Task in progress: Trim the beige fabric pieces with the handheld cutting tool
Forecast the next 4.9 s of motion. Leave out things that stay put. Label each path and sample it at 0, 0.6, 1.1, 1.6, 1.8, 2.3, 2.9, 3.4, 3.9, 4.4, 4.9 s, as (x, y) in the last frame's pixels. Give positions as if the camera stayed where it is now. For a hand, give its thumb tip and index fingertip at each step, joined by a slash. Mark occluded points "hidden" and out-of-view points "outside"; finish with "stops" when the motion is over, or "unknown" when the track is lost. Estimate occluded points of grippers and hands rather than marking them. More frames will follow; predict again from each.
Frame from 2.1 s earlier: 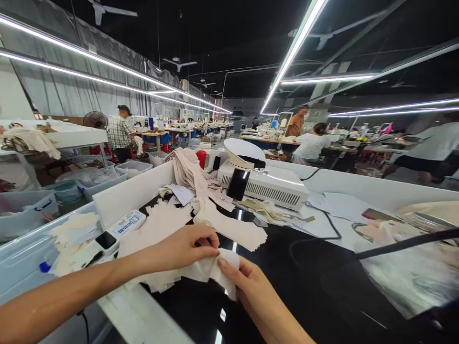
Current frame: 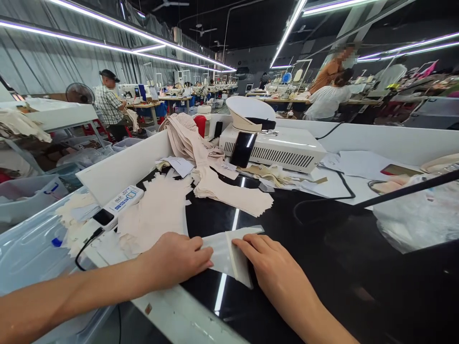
black handheld cutting tool: (434, 282) (434, 282) (422, 251) (367, 283) (362, 280) (356, 283) (351, 281) (342, 281) (341, 276) (339, 271) (343, 273)
beige fabric piece: (224, 251) (231, 259) (223, 254) (224, 253) (226, 253) (227, 251) stops
left hand: (208, 259)/(196, 257) (212, 268)/(209, 283) (255, 302)/(236, 299) (251, 297)/(247, 300) (252, 299)/(250, 301) (254, 294)/(245, 291) (240, 287)/(248, 299) (238, 286)/(247, 296) stops

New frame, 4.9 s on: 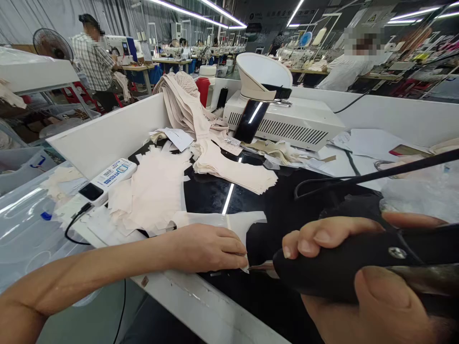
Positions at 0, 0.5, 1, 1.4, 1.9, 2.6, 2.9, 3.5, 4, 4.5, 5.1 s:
black handheld cutting tool: (389, 265) (406, 280) outside outside outside outside outside outside outside outside outside
beige fabric piece: (228, 226) (236, 235) (236, 267) (226, 278) (224, 277) (222, 277) (223, 278) (225, 278) (235, 277) (233, 281) (234, 281)
left hand: (236, 260)/(244, 265) (231, 252)/(244, 260) (231, 268)/(250, 281) (269, 265)/(272, 262) (260, 262)/(265, 256) (257, 261)/(261, 256) (260, 262)/(265, 256) (259, 262)/(262, 257) (248, 254)/(247, 260) (248, 255)/(243, 260) (244, 255)/(243, 262)
right hand: (347, 249)/(381, 216) (350, 267)/(387, 232) (422, 219)/outside (406, 222)/(424, 205) (402, 219)/(434, 203) (423, 218)/(445, 205) (387, 212)/(429, 205) (412, 230)/(437, 214) (424, 238)/(455, 218) (362, 212)/(392, 194) (361, 210)/(411, 199)

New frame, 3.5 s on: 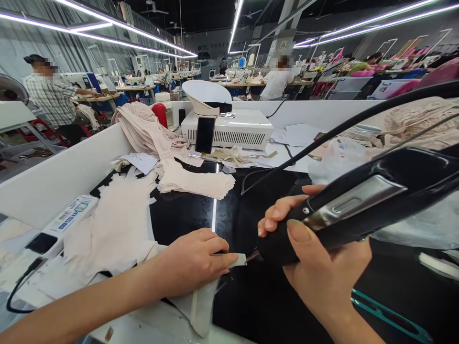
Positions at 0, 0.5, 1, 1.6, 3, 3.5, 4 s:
black handheld cutting tool: (359, 203) (339, 216) (302, 202) (316, 206) (321, 236) (336, 270) (319, 278)
beige fabric piece: (201, 294) (208, 290) (208, 295) (210, 295) (200, 251) (196, 257) (196, 257)
left hand: (228, 265)/(232, 259) (216, 261)/(218, 268) (218, 262)/(216, 268) (216, 263)/(217, 271) (199, 263)/(211, 265) (194, 271)/(206, 278) (235, 332)/(222, 274)
right hand: (282, 210)/(302, 193) (285, 215)/(306, 193) (252, 204)/(274, 185) (260, 201)/(287, 185) (271, 224)/(300, 201) (278, 251)/(312, 227) (275, 268)/(304, 233)

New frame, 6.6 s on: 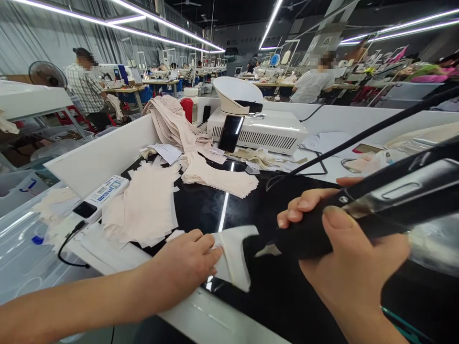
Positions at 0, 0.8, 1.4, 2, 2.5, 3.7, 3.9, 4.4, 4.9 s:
black handheld cutting tool: (373, 203) (376, 253) (374, 262) (372, 254) (377, 248) (364, 242) (362, 239) (365, 240) (362, 246)
beige fabric piece: (226, 253) (221, 244) (225, 239) (230, 252) (233, 260) (229, 283) (229, 285) (232, 299) (218, 295)
left hand: (208, 260)/(210, 258) (248, 280)/(240, 288) (246, 272)/(247, 271) (242, 280)/(251, 282) (243, 292)/(255, 287) (240, 293)/(246, 277) (244, 295)/(248, 279) (248, 293)/(244, 275) (232, 250)/(236, 253)
right hand: (303, 195)/(330, 189) (313, 224)/(331, 212) (317, 232)/(339, 211) (308, 228)/(333, 206) (313, 224)/(340, 204) (291, 218)/(328, 201) (280, 213)/(317, 199) (296, 217)/(326, 201) (288, 219)/(321, 203)

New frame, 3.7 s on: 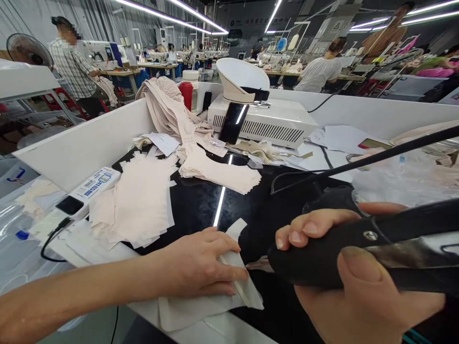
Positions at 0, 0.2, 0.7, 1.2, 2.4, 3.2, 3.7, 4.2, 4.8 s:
black handheld cutting tool: (380, 247) (378, 243) (382, 244) (377, 250) (361, 227) (365, 199) (394, 201) hidden hidden
beige fabric piece: (226, 282) (226, 285) (230, 299) (215, 295) (216, 294) (218, 286) (217, 253) (254, 229) (222, 200)
left hand: (238, 294)/(244, 276) (242, 297)/(246, 279) (247, 295)/(243, 274) (231, 248)/(235, 250) (225, 286)/(235, 265) (232, 275)/(238, 257) (221, 233)/(221, 238) (247, 205)/(233, 203) (227, 175)/(212, 187)
right hand: (314, 227)/(361, 206) (298, 220)/(345, 202) (321, 227)/(357, 206) (309, 228)/(351, 208) (298, 201)/(335, 188) (288, 186)/(331, 175) unknown

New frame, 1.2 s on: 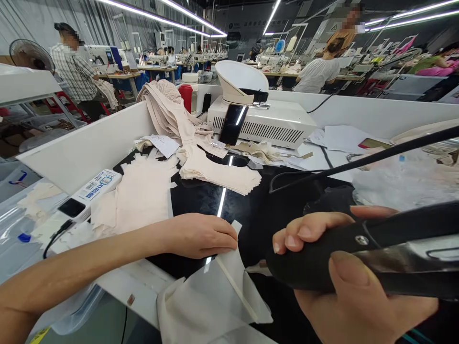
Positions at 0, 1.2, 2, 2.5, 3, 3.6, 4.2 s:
black handheld cutting tool: (377, 252) (360, 229) (364, 200) (392, 202) hidden hidden hidden
beige fabric piece: (215, 298) (217, 297) (218, 289) (217, 256) (254, 231) (222, 203) (219, 171)
left hand: (231, 250)/(235, 253) (226, 289)/(235, 268) (232, 278)/(238, 259) (221, 235)/(221, 240) (245, 208)/(232, 205) (227, 177)/(212, 189) (193, 151)/(197, 145)
right hand: (306, 231)/(347, 211) (295, 204)/(332, 191) (285, 189)/(328, 178) unknown

